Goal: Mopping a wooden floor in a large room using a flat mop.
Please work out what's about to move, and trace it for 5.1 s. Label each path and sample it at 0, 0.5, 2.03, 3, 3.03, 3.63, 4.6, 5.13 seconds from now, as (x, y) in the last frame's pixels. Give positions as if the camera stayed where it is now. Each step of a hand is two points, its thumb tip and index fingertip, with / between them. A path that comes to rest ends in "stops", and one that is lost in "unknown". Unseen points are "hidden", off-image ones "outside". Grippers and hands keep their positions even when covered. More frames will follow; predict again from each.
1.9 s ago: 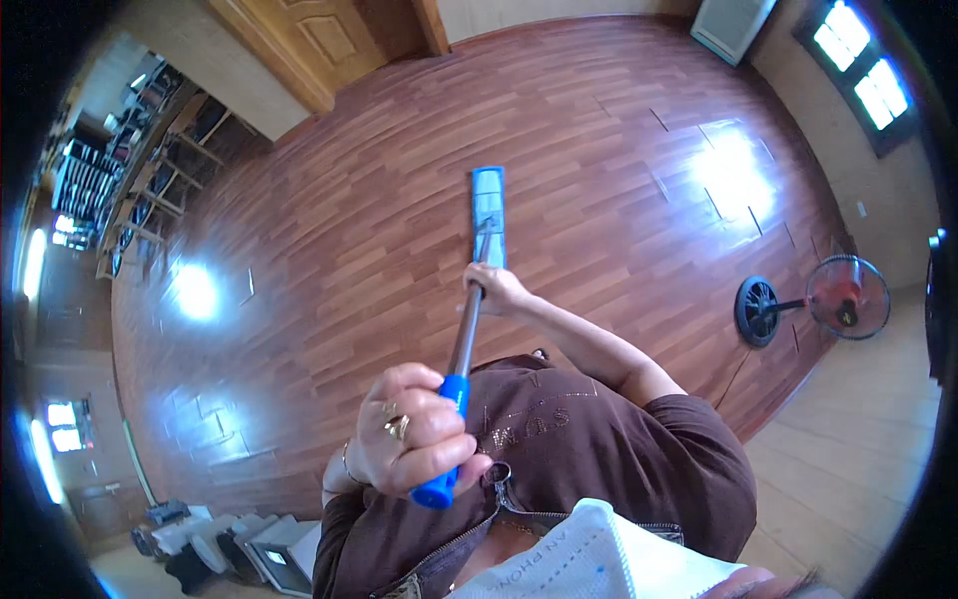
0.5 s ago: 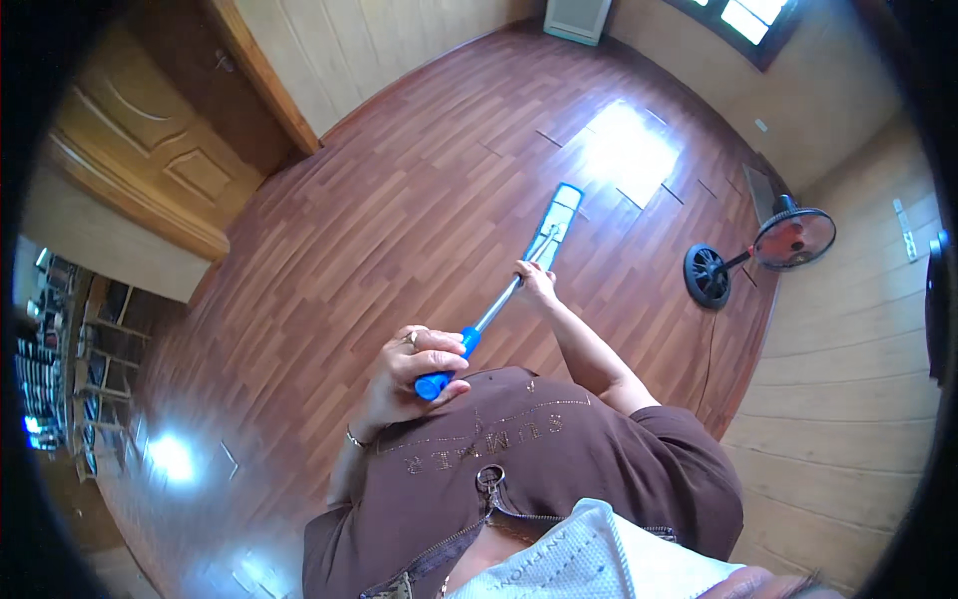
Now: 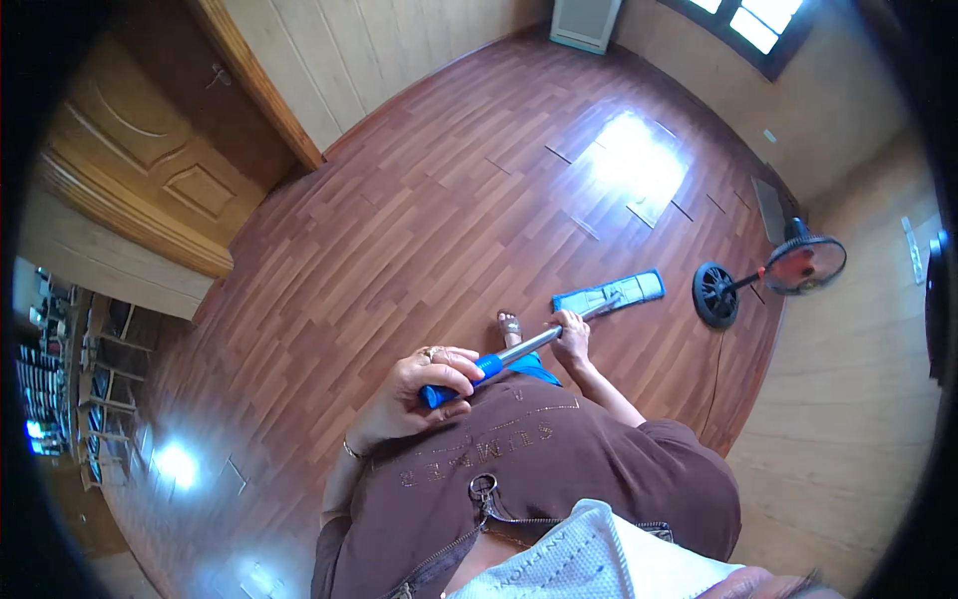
flat mop with blue head and metal handle: (545, 337) (546, 255) (403, 455) (411, 297) (412, 288) (449, 226) (480, 196) (418, 218)
left hand: (470, 413)/(472, 393) (511, 324)/(503, 291) (647, 515)/(608, 536) (563, 492)/(513, 493) (554, 482)/(505, 482) (466, 317)/(449, 300) (448, 236)/(439, 233) (415, 271)/(404, 269)
right hand: (549, 328)/(554, 323) (555, 260)/(551, 243) (454, 482)/(447, 474) (427, 368)/(425, 364) (427, 358)/(424, 355) (447, 243)/(450, 236) (483, 204)/(488, 202) (423, 234)/(427, 227)

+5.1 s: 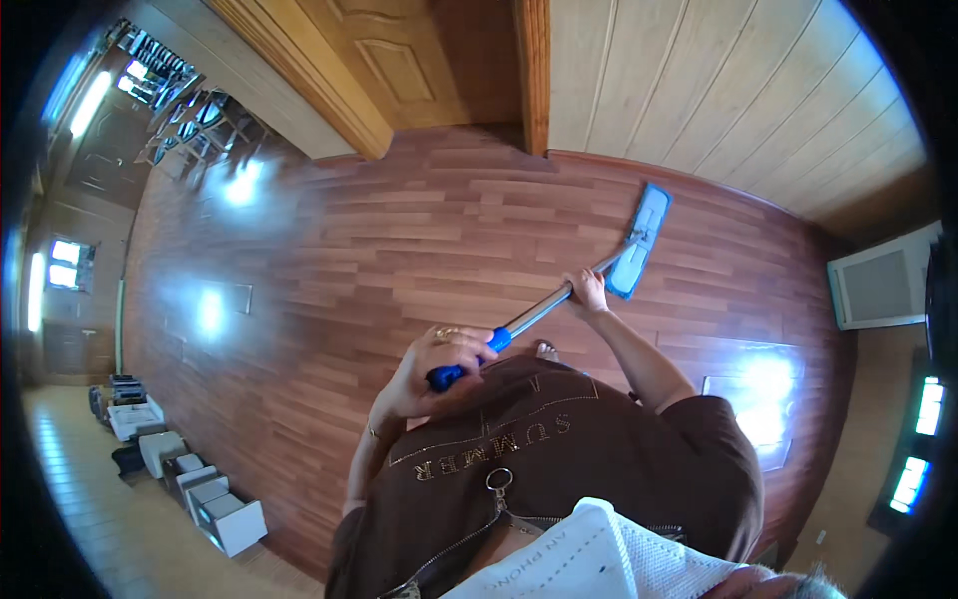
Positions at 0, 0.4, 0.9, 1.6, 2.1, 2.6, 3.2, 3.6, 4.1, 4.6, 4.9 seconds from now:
flat mop with blue head and metal handle: (560, 297) (497, 289) (500, 245) (566, 281) (543, 308) (469, 349) (435, 434) (460, 390) (554, 300) (576, 290) (496, 260)
left hand: (485, 382)/(479, 373) (461, 420)/(449, 414) (557, 375)/(562, 265) (572, 270)/(567, 263) (553, 300)/(546, 296) (478, 340)/(473, 338) (445, 419)/(437, 419) (484, 376)/(474, 374) (560, 296)/(558, 297) (598, 305)/(588, 294) (528, 267)/(519, 268)
right hand: (560, 288)/(568, 286) (486, 288)/(494, 277) (552, 351)/(543, 321) (629, 437)/(647, 411) (736, 433)/(728, 383) (638, 355)/(618, 320) (533, 403)/(497, 386) (654, 376)/(611, 334) (706, 445)/(708, 418) (722, 427)/(712, 415) (603, 381)/(620, 336)

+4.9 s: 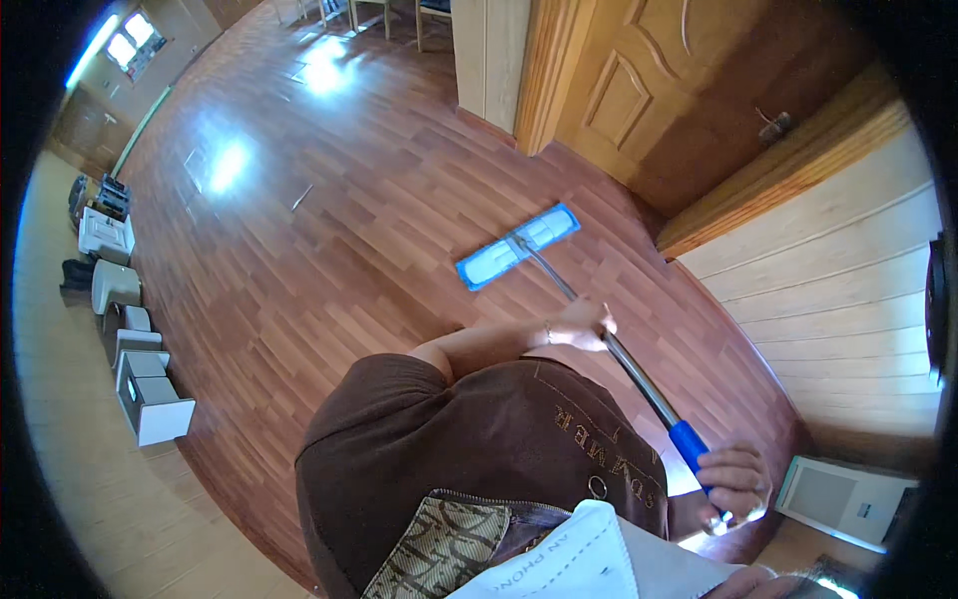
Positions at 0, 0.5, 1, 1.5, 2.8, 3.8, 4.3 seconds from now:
flat mop with blue head and metal handle: (612, 343) (511, 240) (426, 238) (423, 286) (520, 496) (347, 325) (330, 339)
left hand: (604, 342)/(596, 338) (515, 241)/(514, 242) (440, 238)/(427, 240) (432, 279)/(423, 282) (531, 490)/(535, 476) (377, 311)/(363, 311) (357, 322)/(346, 326)
right hand: (692, 523)/(715, 498) (559, 343)/(568, 329) (500, 304)/(503, 298) (513, 380)/(508, 371) outside (376, 439)/(379, 430) (363, 444)/(369, 436)

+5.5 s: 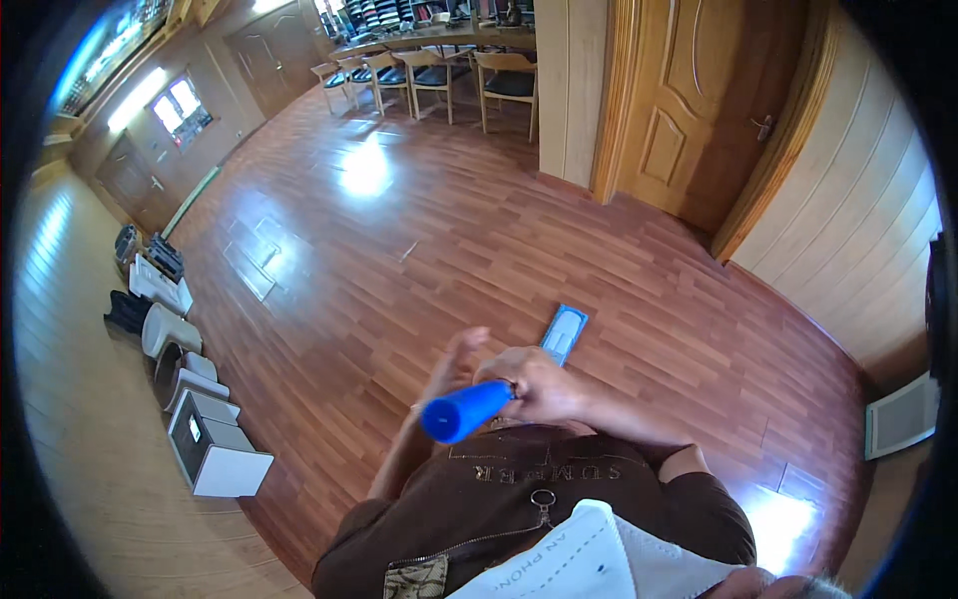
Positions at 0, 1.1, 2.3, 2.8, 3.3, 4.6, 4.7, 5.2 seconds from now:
flat mop with blue head and metal handle: (512, 389) (571, 354) (627, 491) (613, 460) (554, 410) (406, 407) (427, 413) (503, 517)
left hand: (470, 367)/(470, 336) (453, 357)/(450, 343) (621, 395)/(626, 389) (518, 363)/(561, 355) (338, 461)/(379, 439) (147, 367)/(155, 372) (152, 363)/(160, 362) (283, 430)/(302, 427)
right hand: (489, 410)/(485, 388) (561, 364)/(562, 361) (609, 491)/(603, 501) (583, 464)/(590, 465) (542, 421)/(548, 415) (371, 427)/(375, 422) (386, 426)/(392, 422) (503, 501)/(509, 504)

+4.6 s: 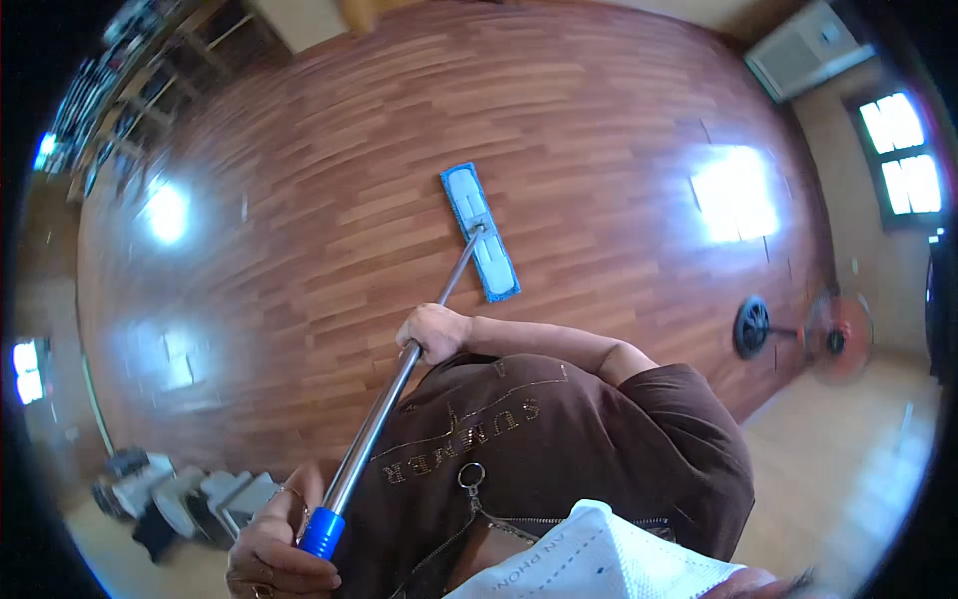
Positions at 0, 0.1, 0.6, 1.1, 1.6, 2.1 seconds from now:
flat mop with blue head and metal handle: (443, 299) (461, 286) (594, 295) (654, 351) (636, 390) (643, 357)
left hand: (290, 584)/(296, 576) (285, 576)/(283, 563) (456, 427)/(461, 402) (606, 359)/(615, 354) (628, 365)/(647, 377) (599, 456)/(622, 460)
right hand: (419, 356)/(416, 349) (425, 342)/(425, 333) (555, 295)/(561, 292) (616, 337)/(621, 340) (603, 366)/(602, 373) (602, 329)/(607, 331)

